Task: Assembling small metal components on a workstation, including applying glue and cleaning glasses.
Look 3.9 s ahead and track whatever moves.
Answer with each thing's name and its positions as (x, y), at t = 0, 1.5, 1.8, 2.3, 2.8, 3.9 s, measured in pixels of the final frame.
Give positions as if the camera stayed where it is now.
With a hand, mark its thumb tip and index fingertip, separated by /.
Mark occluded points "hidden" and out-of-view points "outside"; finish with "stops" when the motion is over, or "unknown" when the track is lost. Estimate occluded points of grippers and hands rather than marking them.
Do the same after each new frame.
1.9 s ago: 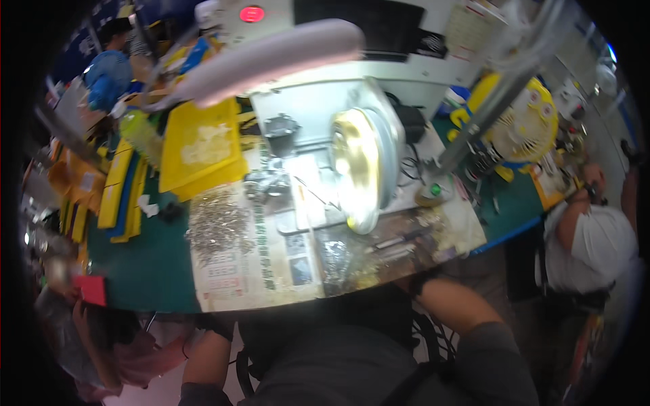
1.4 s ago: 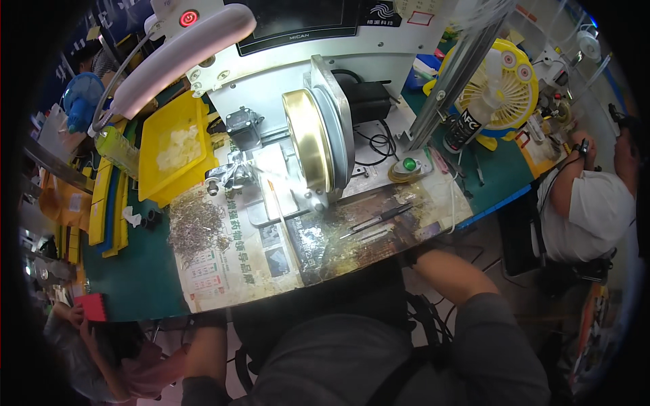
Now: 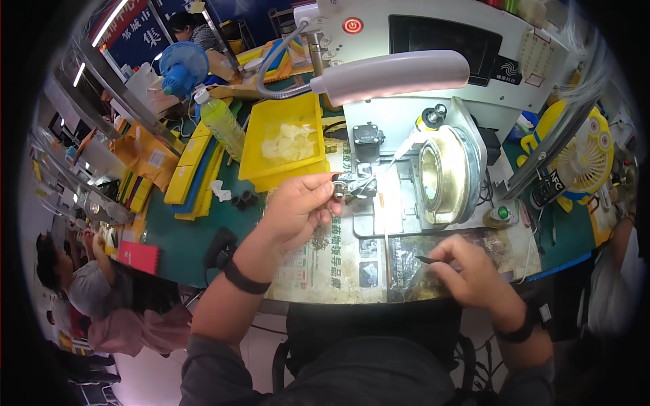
dark metal utility knife: (439, 263) (409, 243) (423, 241) (442, 237) (457, 233) (457, 233)
small metal hook with thin line: hidden hidden hidden (371, 181) hidden (394, 239)
left hand: (329, 185)/(342, 185) (293, 168)/(293, 165) (277, 124)/(269, 127) (360, 209)/(351, 213) (317, 208)/(312, 207) (389, 252)/(385, 242)
right hand: (437, 266)/(441, 260) (404, 257)/(401, 262) (439, 268)/(444, 246) (381, 180)/(377, 183) (388, 205)/(384, 212) (404, 250)/(406, 244)

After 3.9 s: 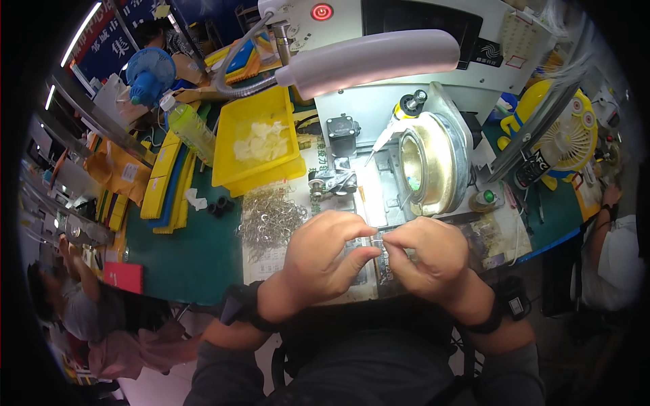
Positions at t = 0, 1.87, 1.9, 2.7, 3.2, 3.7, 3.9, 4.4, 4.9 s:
dark metal utility knife: (442, 221) (442, 221) (442, 221) (442, 221) (442, 221) (442, 221) (453, 228) (470, 224) (453, 234)
white glue bottle with needle tip: hidden (448, 224) (446, 224) (587, 190) (587, 129) (564, 136) hidden hidden hidden
small metal hook with thin line: (379, 234) (382, 242) (382, 242) hidden hidden (366, 239) (368, 240) (375, 241) (382, 243)
left hand: (374, 248)/(369, 239) (372, 246)/(369, 237) (372, 246)/(369, 237) (370, 250)/(368, 241) (355, 241)/(352, 238) (360, 241)/(357, 235) (364, 246)/(361, 237) (370, 249)/(367, 240) (374, 249)/(369, 241)
right hand: (390, 245)/(392, 239) (439, 269)/(466, 206) (435, 265)/(463, 206) (602, 190)/(596, 174) (582, 120)/(584, 122) (476, 236)/(481, 221) (474, 240)/(480, 224) (500, 217)/(497, 215) (467, 248)/(459, 224)

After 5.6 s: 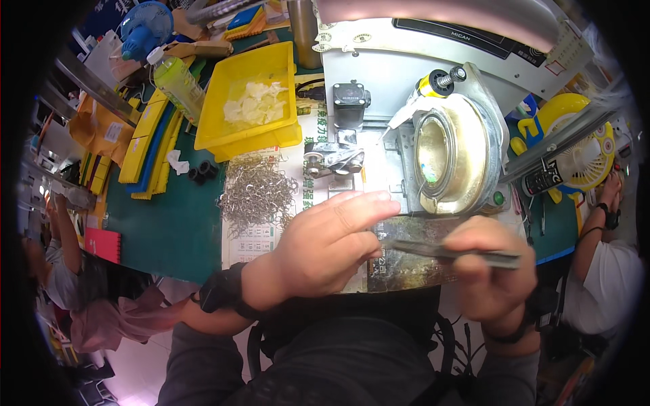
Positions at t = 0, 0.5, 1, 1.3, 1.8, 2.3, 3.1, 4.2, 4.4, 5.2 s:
dark metal utility knife: (454, 254) (454, 232) stops
small metal hook with thin line: (384, 248) hidden hidden hidden hidden hidden hidden hidden hidden (414, 264)
left hand: (372, 251)/(374, 242) (381, 236)/(381, 227) (381, 232)/(378, 226) (379, 229)/(379, 224) (379, 231)/(376, 226) (380, 241)/(374, 232) (335, 224)/(333, 224) (311, 223)/(307, 224) (333, 221)/(331, 223) (392, 282)/(390, 275)
right hand: (463, 267)/(463, 236) (541, 281)/(532, 268) unknown

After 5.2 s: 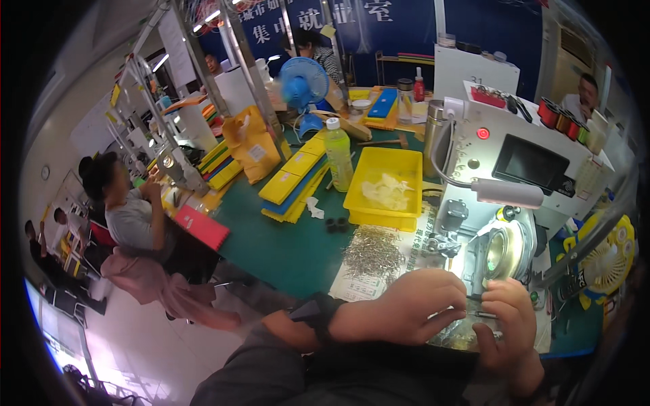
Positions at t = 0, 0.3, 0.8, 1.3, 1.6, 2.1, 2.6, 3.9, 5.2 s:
white crumpled tissue: (315, 208) (315, 208) (315, 208) (315, 208) (315, 208) (315, 208) (310, 203) (407, 301) hidden
left hand: (458, 312)/(460, 304) (458, 313)/(461, 304) (456, 317)/(458, 309) (421, 311)/(427, 298) (421, 310)/(427, 300) (384, 302)/(389, 289) (321, 221)/(323, 211) (398, 286)/(399, 275) (415, 306)/(418, 300)
right hand: (479, 323)/(489, 306) (473, 322)/(480, 312) (473, 320)/(478, 315) unknown

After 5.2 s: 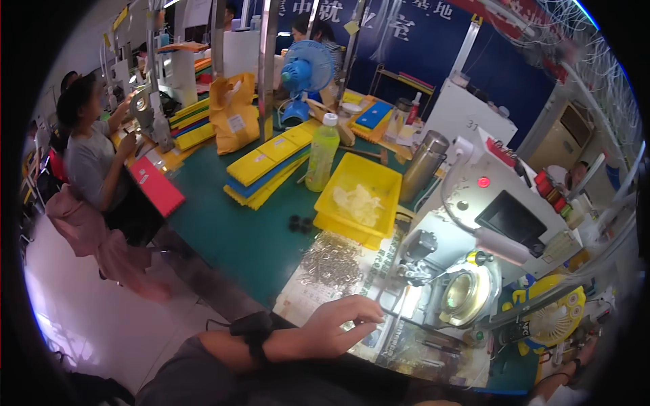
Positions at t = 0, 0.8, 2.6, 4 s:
black-framed eyeglasses: hidden hidden (260, 250) (299, 273)
left hand: (373, 329)/(377, 324) outside (208, 248)/(217, 241) (248, 266)/(255, 258)

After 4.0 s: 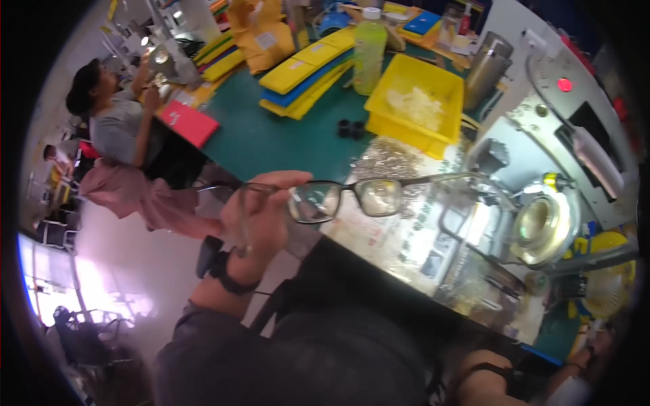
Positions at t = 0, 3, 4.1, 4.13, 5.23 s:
white crumpled tissue: hidden hidden (539, 355) (545, 358) (459, 280)
black-framed eyeglasses: (347, 191) (372, 218) hidden hidden hidden
left hand: (283, 186)/(293, 176) (319, 209)/(323, 203) outside outside (434, 275)/(442, 262)

